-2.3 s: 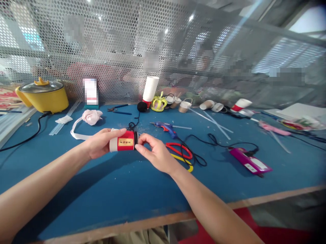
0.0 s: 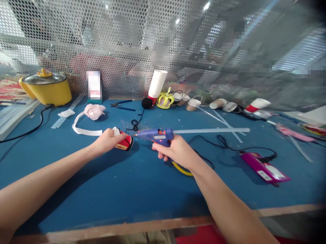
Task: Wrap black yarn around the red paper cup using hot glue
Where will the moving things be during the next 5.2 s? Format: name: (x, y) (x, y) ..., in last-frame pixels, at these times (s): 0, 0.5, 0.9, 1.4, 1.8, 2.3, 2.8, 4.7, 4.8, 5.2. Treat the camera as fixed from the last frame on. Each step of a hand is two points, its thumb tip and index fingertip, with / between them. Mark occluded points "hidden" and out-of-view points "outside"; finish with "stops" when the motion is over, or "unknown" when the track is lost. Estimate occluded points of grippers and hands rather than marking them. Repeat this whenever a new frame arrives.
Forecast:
blue hot glue gun: (158, 136) (156, 140) (155, 143) (155, 143) (155, 143) (155, 140) stops
right hand: (153, 145)/(154, 149) (151, 148)/(154, 155) (151, 150)/(155, 157) (152, 151)/(156, 157) (152, 151)/(155, 157) (152, 148)/(155, 155) (151, 147)/(154, 154) (150, 146)/(152, 152) (150, 145)/(152, 152) (151, 147)/(154, 154)

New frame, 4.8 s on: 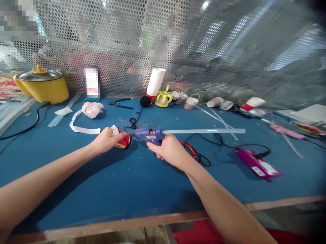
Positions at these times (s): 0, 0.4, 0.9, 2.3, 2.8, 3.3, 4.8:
red paper cup: (122, 140) (122, 139) (122, 139) (122, 140) (121, 134) (122, 132) (127, 140)
blue hot glue gun: (151, 136) (153, 136) (153, 138) (151, 134) (167, 114) (166, 122) (174, 126)
left hand: (126, 135)/(121, 142) (126, 134)/(119, 143) (125, 133)/(118, 142) (127, 134)/(116, 142) (126, 128)/(117, 137) (125, 127)/(121, 136) (128, 123)/(129, 143)
right hand: (148, 143)/(150, 150) (149, 144)/(152, 152) (150, 146)/(153, 154) (148, 142)/(149, 148) (163, 119)/(164, 123) (159, 118)/(161, 123) (137, 125)/(136, 122)

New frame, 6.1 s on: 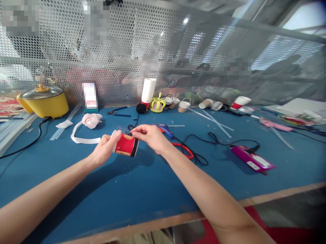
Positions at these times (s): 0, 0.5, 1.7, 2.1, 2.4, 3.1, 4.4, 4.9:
red paper cup: (126, 145) (120, 137) (129, 150) (127, 149) (126, 146) (125, 145) (121, 142) (121, 142)
blue hot glue gun: (166, 130) (166, 130) (166, 130) (166, 130) (164, 129) (161, 120) (145, 133) (144, 136)
left hand: (120, 130)/(122, 149) (113, 127)/(117, 144) (134, 145)/(130, 154) (130, 143)/(129, 150) (127, 139)/(123, 151) (126, 137)/(122, 149) (120, 134)/(116, 148) (121, 135)/(117, 148)
right hand: (132, 133)/(130, 133) (135, 130)/(136, 138) (139, 141)/(125, 140) (160, 123)/(157, 125) (163, 131)/(164, 128) (154, 136)/(154, 138) (146, 150)/(147, 150) (145, 153)/(148, 153)

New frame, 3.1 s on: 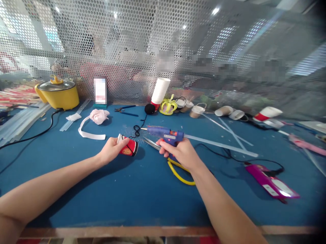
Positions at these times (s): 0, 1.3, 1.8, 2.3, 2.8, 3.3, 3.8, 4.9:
blue hot glue gun: (167, 134) (150, 140) (148, 143) (148, 145) (148, 146) (147, 146) (148, 140) (150, 140)
left hand: (130, 139)/(125, 150) (125, 135)/(119, 148) (125, 136)/(120, 148) (125, 135)/(119, 146) (125, 135)/(118, 147) (125, 135)/(116, 147) (125, 137)/(117, 149) (125, 139)/(116, 149)
right hand: (159, 142)/(159, 144) (149, 155)/(150, 154) (147, 158)/(150, 158) (147, 159)/(151, 161) (146, 160)/(152, 162) (147, 159)/(152, 162) (148, 155)/(149, 156) (148, 155)/(148, 154)

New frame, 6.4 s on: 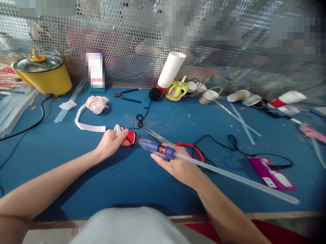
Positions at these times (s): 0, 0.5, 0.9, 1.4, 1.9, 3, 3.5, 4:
red paper cup: (127, 138) (127, 138) (127, 138) (127, 138) (127, 137) (127, 137) (109, 101) (112, 109)
blue hot glue gun: (158, 149) (160, 144) (158, 141) (158, 142) (160, 144) (163, 143) (180, 110) (175, 120)
left hand: (128, 131)/(120, 142) (129, 135)/(118, 146) (129, 135)/(117, 146) (129, 134)/(115, 145) (129, 133)/(119, 144) (128, 131)/(121, 142) (106, 93)/(101, 110) (110, 99)/(110, 113)
right hand: (154, 155)/(155, 156) (154, 150)/(152, 148) (152, 146)/(154, 151) (153, 147)/(151, 147) (155, 151)/(153, 151) (156, 152)/(157, 151) (175, 113)/(178, 121) (175, 116)/(177, 122)

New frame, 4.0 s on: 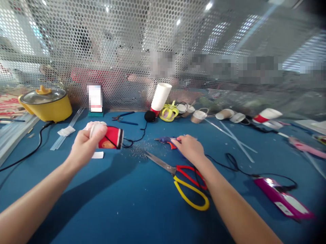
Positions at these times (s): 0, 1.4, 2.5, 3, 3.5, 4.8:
red paper cup: (108, 137) (123, 163) (124, 166) (122, 162) (119, 157) (122, 152)
black yarn strand: (130, 142) (134, 146) (135, 147) (131, 146) (136, 140) (139, 141)
left hand: (107, 128)/(107, 140) (125, 148)/(121, 165) (127, 156)/(119, 173) (123, 154)/(117, 171) (119, 147)/(117, 158) (121, 145)/(124, 154)
right hand: (170, 138)/(172, 144) (144, 138)/(142, 137) (143, 136)/(138, 136) (135, 142)/(131, 144) (134, 147)/(127, 149) (133, 154)/(138, 158)

